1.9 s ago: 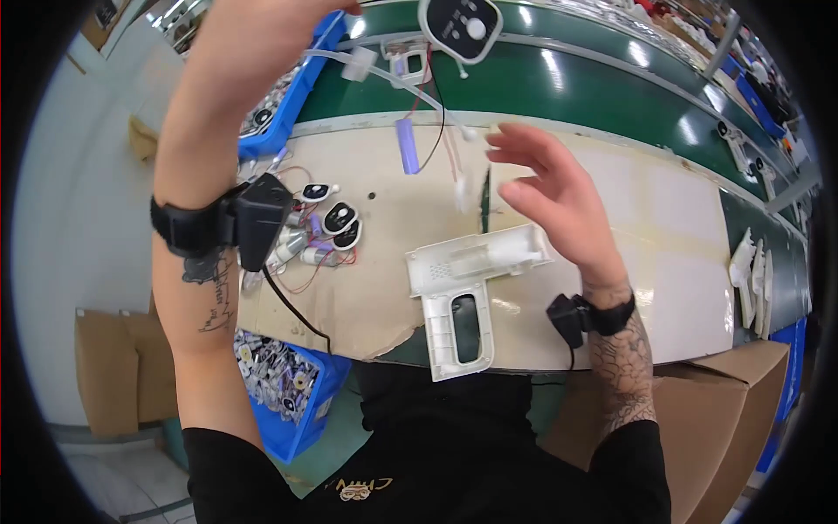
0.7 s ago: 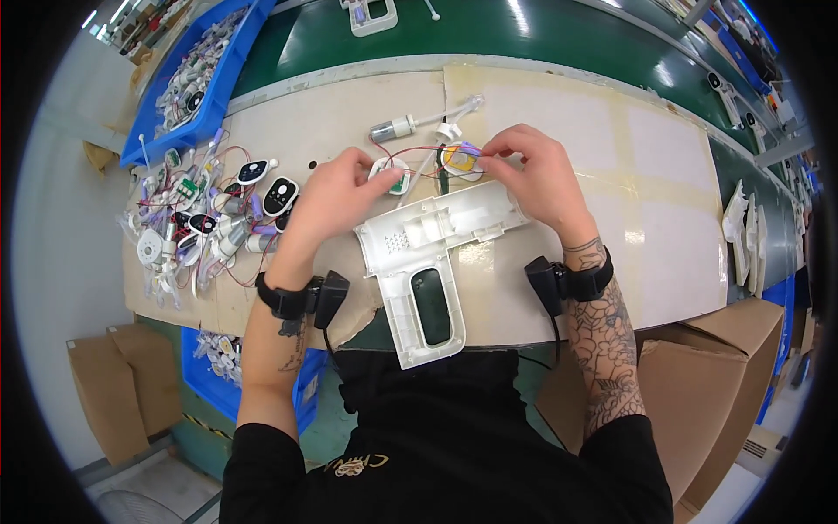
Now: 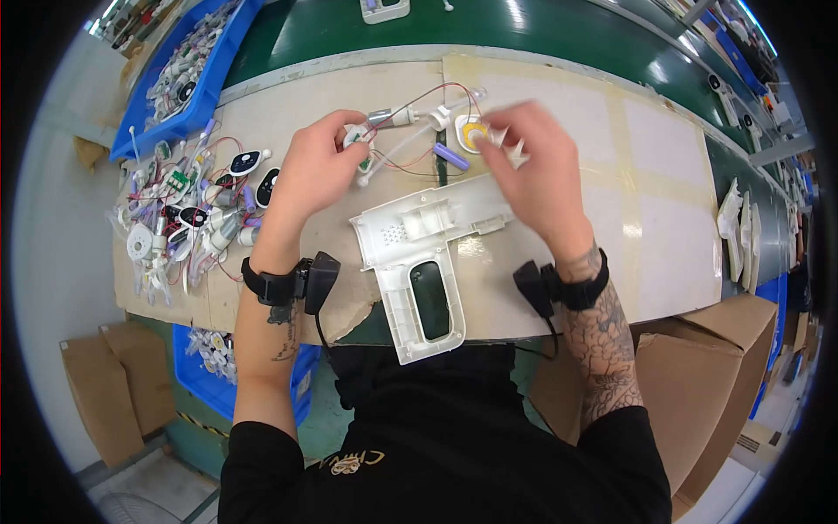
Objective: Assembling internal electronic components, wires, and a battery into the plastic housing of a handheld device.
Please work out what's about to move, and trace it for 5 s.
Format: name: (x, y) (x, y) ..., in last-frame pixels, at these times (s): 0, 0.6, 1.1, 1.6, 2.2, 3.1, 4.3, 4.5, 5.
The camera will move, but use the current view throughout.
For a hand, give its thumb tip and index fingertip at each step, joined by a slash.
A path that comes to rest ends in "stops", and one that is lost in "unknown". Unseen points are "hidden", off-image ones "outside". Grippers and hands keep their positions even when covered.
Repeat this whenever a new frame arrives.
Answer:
purple battery: (450, 156) (408, 156) (501, 139) (422, 250) (395, 282) (409, 278) (402, 307) stops
oval control panel with circuit board: (357, 147) (320, 149) (396, 74) (338, 209) (349, 250) (360, 252) (362, 240) stops
white oval cap with yellow ring: (473, 132) (479, 154) stops
left hand: (361, 146)/(359, 122) (321, 155)/(317, 120) (398, 69)/(405, 45) (344, 220)/(334, 177) (361, 256)/(330, 213) (352, 244)/(350, 210) (407, 312)/(396, 280) (410, 312)/(402, 280) (388, 308)/(396, 274)
right hand: (487, 135)/(492, 113) (405, 163)/(405, 150) (504, 110)/(461, 102) (404, 266)/(400, 219) (397, 292)/(389, 259) (411, 289)/(403, 260) (437, 314)/(426, 296) (435, 308)/(426, 293) (443, 290)/(429, 276)

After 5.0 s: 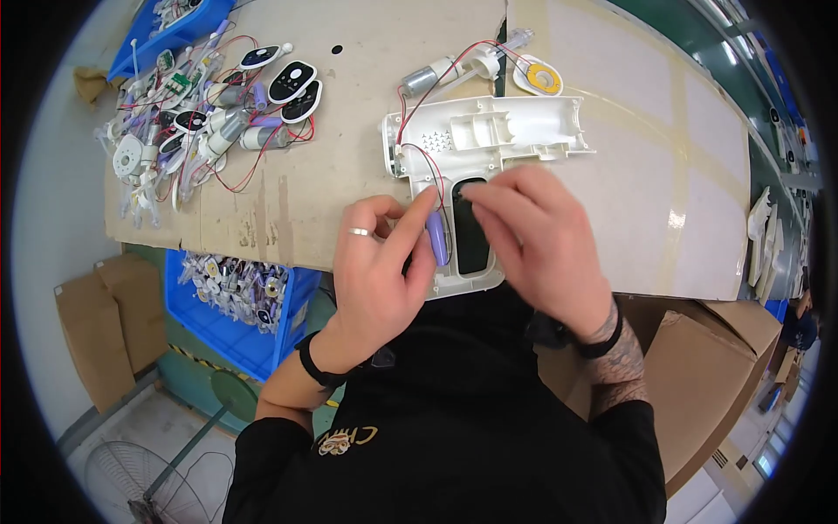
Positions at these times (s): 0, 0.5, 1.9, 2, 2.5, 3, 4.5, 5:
white plastic housing half: (469, 147) (469, 147) (469, 147) (469, 147) (486, 141) stops
motor pump with tubing: (428, 77) (428, 77) (428, 77) (428, 77) (428, 77) (428, 77) (489, 128) (486, 123)
white oval cap with yellow ring: (538, 77) (538, 77) (531, 53) (562, 129) hidden hidden (585, 108) (585, 108)
left hand: (413, 235)/(431, 193) (430, 238)/(437, 201) (425, 151)/(416, 71) (453, 171)/(461, 84) (479, 204)/(477, 164) (464, 200)/(475, 160) (465, 152)/(474, 112) (455, 137)/(470, 104)
right hand: (488, 219)/(476, 198) (459, 174)/(449, 170) (559, 62)/(551, 56) (567, 102)/(555, 94) (543, 139)/(532, 135) (540, 140)/(529, 147) (570, 169)/(559, 140) (565, 156)/(562, 129)

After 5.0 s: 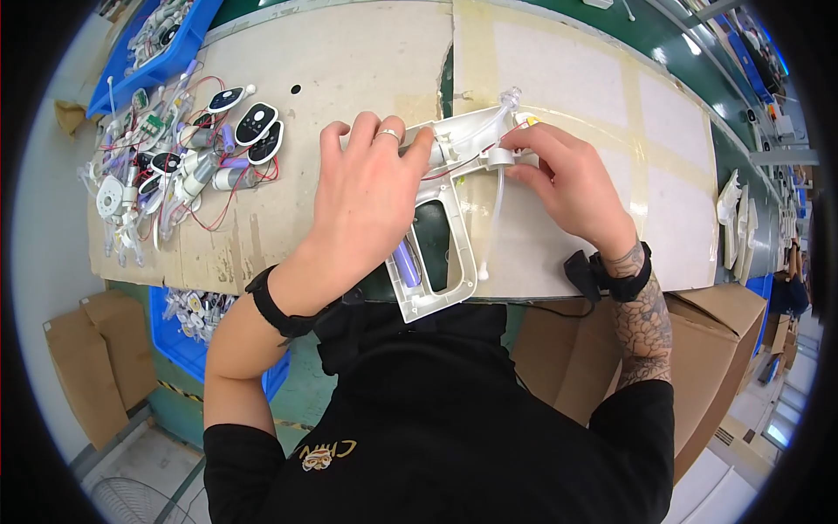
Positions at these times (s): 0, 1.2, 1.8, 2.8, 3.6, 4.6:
white plastic housing half: (443, 170) (398, 144) (407, 134) (404, 151) stops
motor pump with tubing: (436, 149) (395, 130) (395, 132) (397, 139) stops
white oval cap with yellow ring: (526, 123) (537, 164) (536, 154) (526, 160) (529, 176) (525, 184)
left hand: (409, 166)/(421, 133) (495, 139)/(515, 104) (503, 147)/(522, 131) (513, 155)/(516, 144) (512, 169)/(518, 159) (511, 174)/(520, 166)
right hand: (515, 172)/(510, 147) (546, 188)/(540, 144) (555, 141)/(541, 128) (535, 163)/(534, 143) (537, 172)/(539, 163) (534, 182)/(535, 168)

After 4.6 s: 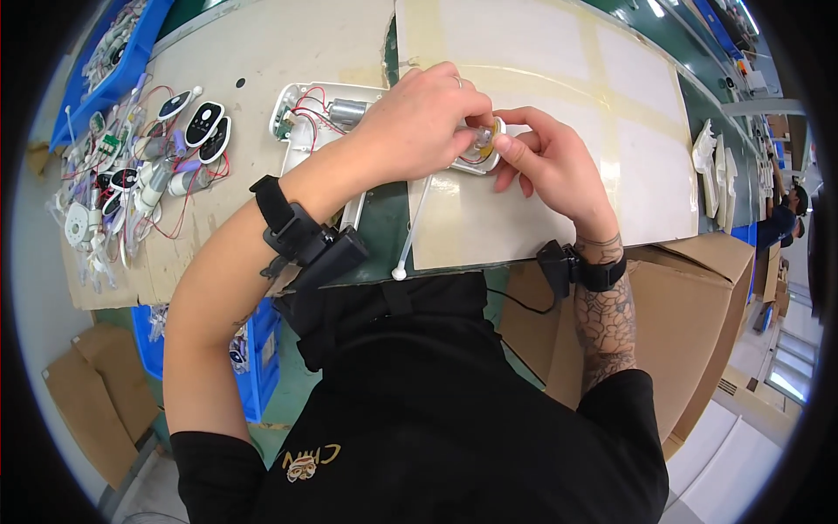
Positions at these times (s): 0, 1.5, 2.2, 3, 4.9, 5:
white plastic housing half: (354, 131) (375, 159) (377, 156) (368, 139) outside outside
purple battery: hidden (330, 235) (330, 235) (338, 212) outside outside
oval control panel with circuit board: (283, 115) hidden hidden (285, 143) hidden hidden
white oval cap with yellow ring: (484, 144) (478, 97) (478, 97) (476, 67) hidden hidden
left hand: (468, 135)/(477, 126) (315, 179)/(312, 140) (324, 166)/(305, 133) (295, 181)/(277, 140) (360, 228)/(368, 206) (368, 231)/(377, 209)
right hand: (493, 140)/(494, 127) (457, 169)/(463, 126) (466, 180)/(467, 132) (410, 256)/(408, 234) (774, 218)/(771, 210) (775, 259)/(771, 248)

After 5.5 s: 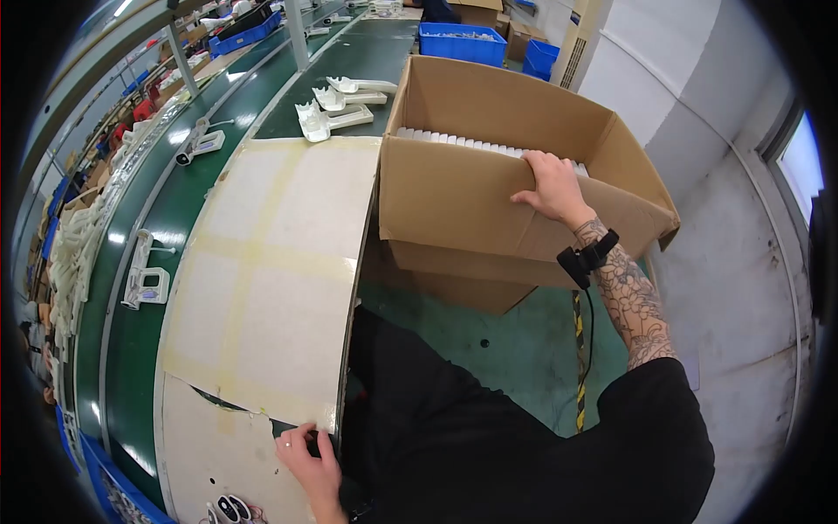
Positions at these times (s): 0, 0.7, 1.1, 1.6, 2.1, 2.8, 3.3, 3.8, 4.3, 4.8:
stack of white housing halves: hidden (499, 196) (499, 196) (499, 238) (492, 256) (492, 236) (497, 230) (504, 205) (502, 79) (270, 139)
white plastic housing half: hidden (427, 200) (427, 200) (427, 200) (417, 219) (438, 193) (435, 185) (439, 150) (399, 64) (159, 151)
left hand: (323, 435)/(313, 432) (322, 458)/(313, 459) (317, 451)/(306, 448) (485, 144)/(471, 151) (428, 242)/(395, 237) (439, 225)/(426, 226) (453, 207)/(458, 226) (464, 179)/(466, 196) (468, 80)/(447, 81) (249, 192)/(215, 206)
right hand: (516, 197)/(524, 160) (524, 219)/(531, 194) (521, 219)/(520, 195) (532, 214)/(546, 238) (537, 213)/(534, 243) (538, 208)/(521, 228) (537, 211)/(519, 230) (540, 202)/(521, 219) (585, 84)/(550, 109) (321, 84)/(293, 109)

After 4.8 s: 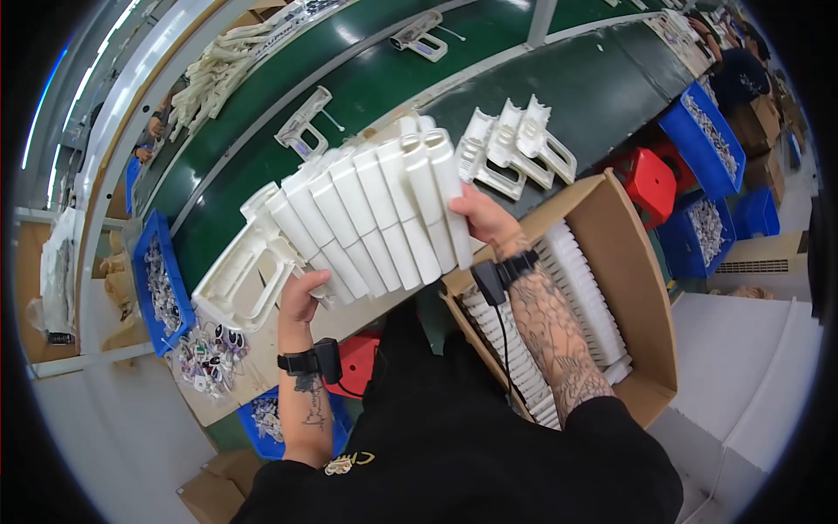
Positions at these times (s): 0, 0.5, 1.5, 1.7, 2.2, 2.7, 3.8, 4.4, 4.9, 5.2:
stack of white housing halves: (373, 216) (382, 214) (404, 200) stops
white plastic housing half: (255, 269) (322, 266) (294, 243) (312, 244) (320, 234) (312, 265) stops
stack of white housing halves: hidden hidden (499, 327) (499, 327) (499, 327) (493, 318) (475, 314) (507, 329) (613, 312) (545, 252)
left hand: (325, 276)/(312, 234) (362, 272)/(344, 242) (302, 247)/(311, 245) (303, 244)/(319, 249) (314, 233)/(317, 239) (300, 229)/(292, 227) (468, 288)/(453, 277) (486, 298)/(468, 267) (553, 307)/(529, 238) (471, 283)/(409, 207)
right hand: (444, 203)/(430, 166) (424, 214)/(415, 187) (564, 290)/(568, 278) (565, 322)/(566, 314) (542, 358)/(543, 359) (515, 324)/(515, 339) (494, 317)/(480, 326) (517, 342)/(506, 341) (603, 359)/(618, 338) (584, 315)/(621, 263)

